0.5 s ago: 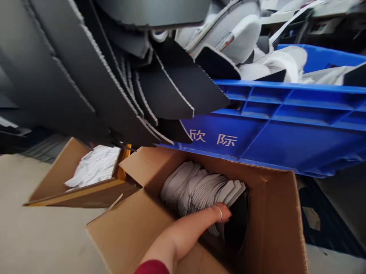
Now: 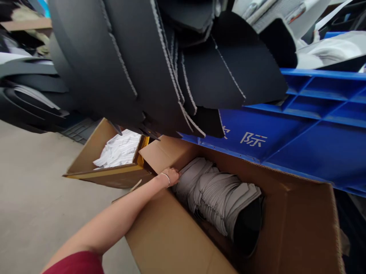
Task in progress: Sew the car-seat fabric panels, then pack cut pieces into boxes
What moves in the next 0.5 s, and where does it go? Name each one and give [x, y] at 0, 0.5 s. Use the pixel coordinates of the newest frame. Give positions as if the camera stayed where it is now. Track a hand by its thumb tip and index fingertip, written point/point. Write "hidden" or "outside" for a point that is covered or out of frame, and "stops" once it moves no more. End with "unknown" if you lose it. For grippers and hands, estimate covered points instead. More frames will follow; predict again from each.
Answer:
left hand: [179, 182]/[181, 174] [172, 176]/[169, 175]

